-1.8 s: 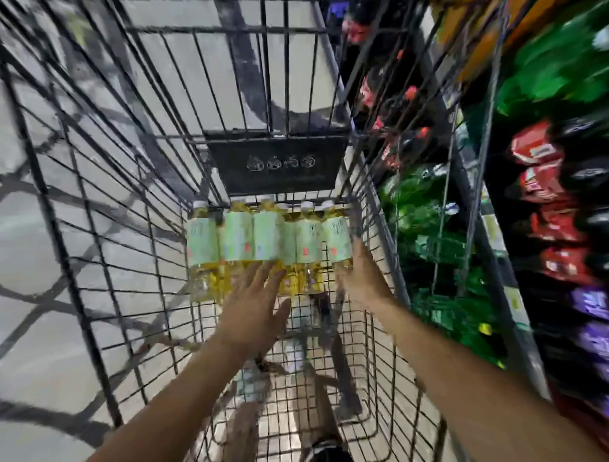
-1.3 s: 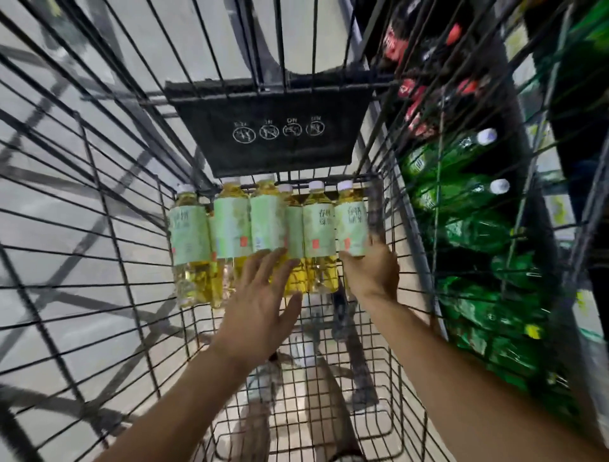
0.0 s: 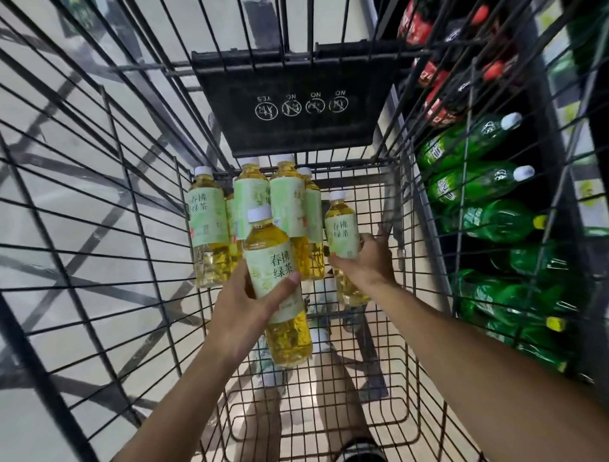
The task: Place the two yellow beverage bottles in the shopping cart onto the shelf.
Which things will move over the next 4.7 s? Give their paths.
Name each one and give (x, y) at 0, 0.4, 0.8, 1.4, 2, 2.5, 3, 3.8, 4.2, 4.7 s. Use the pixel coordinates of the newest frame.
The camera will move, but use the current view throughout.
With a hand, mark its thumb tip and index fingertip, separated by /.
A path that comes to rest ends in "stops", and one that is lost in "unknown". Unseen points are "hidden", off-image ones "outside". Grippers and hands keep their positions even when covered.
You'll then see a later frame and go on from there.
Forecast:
yellow tea bottle with pale green label: (277, 284) (286, 292) (290, 381) hidden hidden hidden hidden hidden hidden hidden
yellow tea bottle with pale green label: (345, 248) (355, 255) (392, 361) hidden hidden hidden hidden hidden hidden hidden
left hand: (297, 278)/(281, 261) (313, 294)/(294, 273) (316, 432)/(293, 356) unknown
right hand: (325, 261)/(346, 246) (339, 263)/(353, 257) (364, 382)/(396, 371) unknown

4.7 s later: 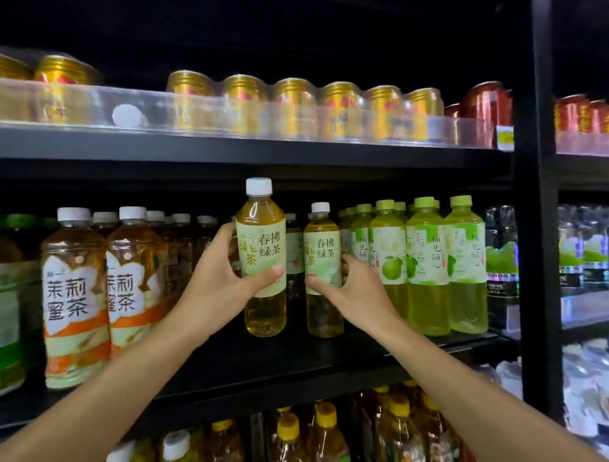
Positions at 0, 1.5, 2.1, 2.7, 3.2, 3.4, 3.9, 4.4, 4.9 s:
yellow tea bottle with pale green label: (262, 257) (301, 267) (307, 266) (307, 266) hidden hidden hidden hidden hidden
yellow tea bottle with pale green label: (324, 270) (334, 265) (340, 263) (340, 263) hidden hidden hidden hidden hidden
left hand: (281, 272)/(258, 226) (313, 309)/(297, 231) (316, 328)/(319, 272) outside unknown
right hand: (306, 279)/(321, 260) (325, 313)/(330, 243) (325, 321)/(330, 260) outside unknown

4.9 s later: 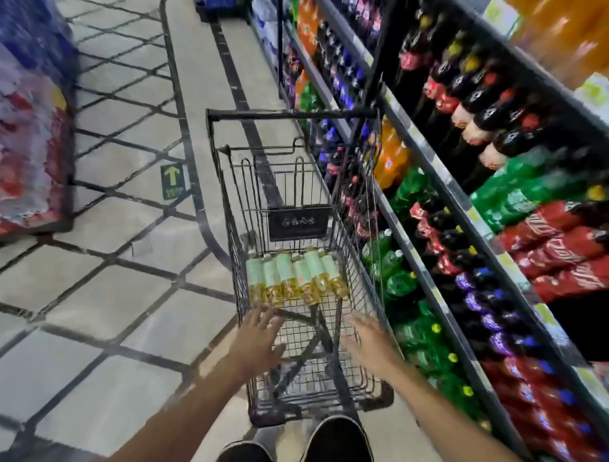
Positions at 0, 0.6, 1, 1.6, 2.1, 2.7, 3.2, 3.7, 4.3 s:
yellow tea bottle with pale green label: (316, 271) (316, 271) (315, 269) (315, 277) (297, 299) (293, 303) (285, 298) (295, 341) outside
yellow tea bottle with pale green label: (332, 273) (332, 273) (332, 273) (332, 273) (332, 273) (330, 276) (319, 284) (352, 365) outside
left hand: (287, 341)/(282, 313) (297, 314)/(290, 303) (301, 317)/(295, 303) (306, 287)/(303, 288) (302, 291)/(297, 293) (298, 296)/(292, 295) (290, 295)/(283, 283) (297, 367)/(298, 324) outside
right hand: (342, 337)/(345, 316) (331, 303)/(338, 288) (312, 284)/(324, 270) (313, 284)/(317, 279) (312, 288)/(316, 283) (321, 275)/(332, 273) (309, 280)/(320, 274) (340, 369)/(367, 350) unknown

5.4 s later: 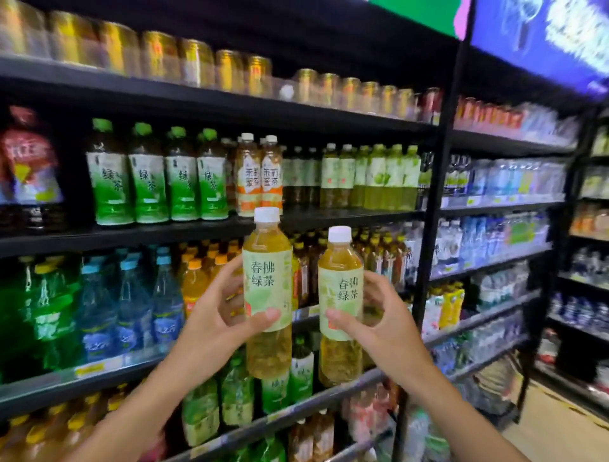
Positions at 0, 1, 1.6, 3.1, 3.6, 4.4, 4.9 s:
yellow tea bottle with pale green label: (267, 292) (346, 172) (327, 167) (314, 175) (311, 174) (317, 171) (317, 171)
yellow tea bottle with pale green label: (341, 305) (387, 178) (334, 174) stops
left hand: (281, 314)/(257, 256) (352, 189)/(340, 156) (334, 182)/(321, 149) (313, 194)/(316, 154) (311, 194)/(313, 157) (330, 205)/(320, 180) (342, 200)/(326, 179)
right hand: (328, 312)/(350, 273) (380, 188)/(388, 169) (326, 178)/(337, 162) (326, 202)/(328, 167) (324, 201)/(319, 171) (332, 204)/(330, 176) (342, 199)/(337, 180)

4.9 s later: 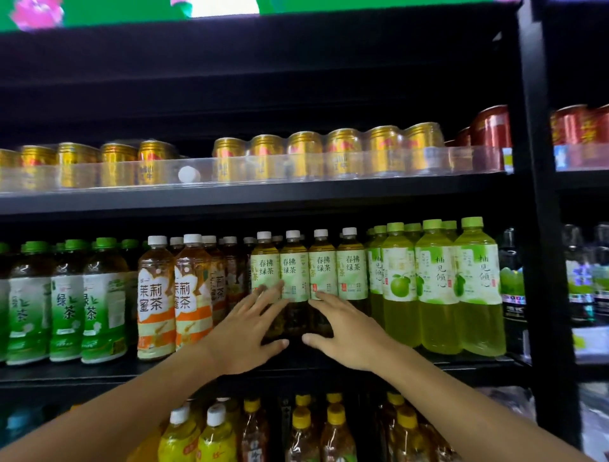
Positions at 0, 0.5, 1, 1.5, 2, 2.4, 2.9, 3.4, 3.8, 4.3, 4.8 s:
left hand: (293, 339)/(289, 291) outside/(9, 447) unknown
right hand: (302, 334)/(308, 293) outside/(79, 397) unknown

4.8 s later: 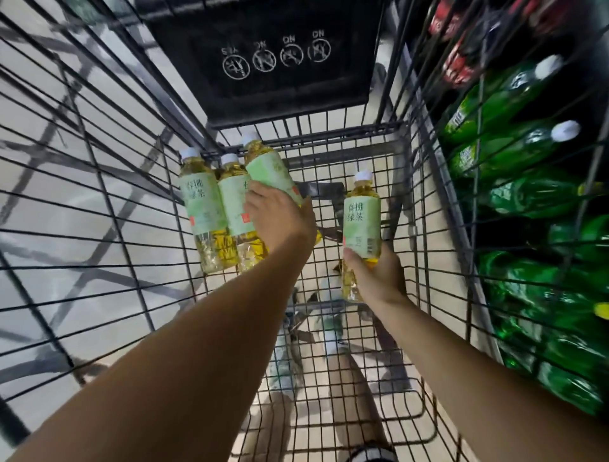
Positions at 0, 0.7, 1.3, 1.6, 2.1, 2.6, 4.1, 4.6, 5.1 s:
yellow tea bottle with pale green label: (361, 235) (361, 273) hidden hidden hidden hidden hidden hidden hidden
yellow tea bottle with pale green label: (278, 187) (272, 256) hidden hidden hidden hidden hidden hidden hidden
left hand: (304, 195)/(253, 184) (295, 292)/(250, 230) unknown
right hand: (344, 249)/(360, 247) (346, 307)/(352, 284) unknown

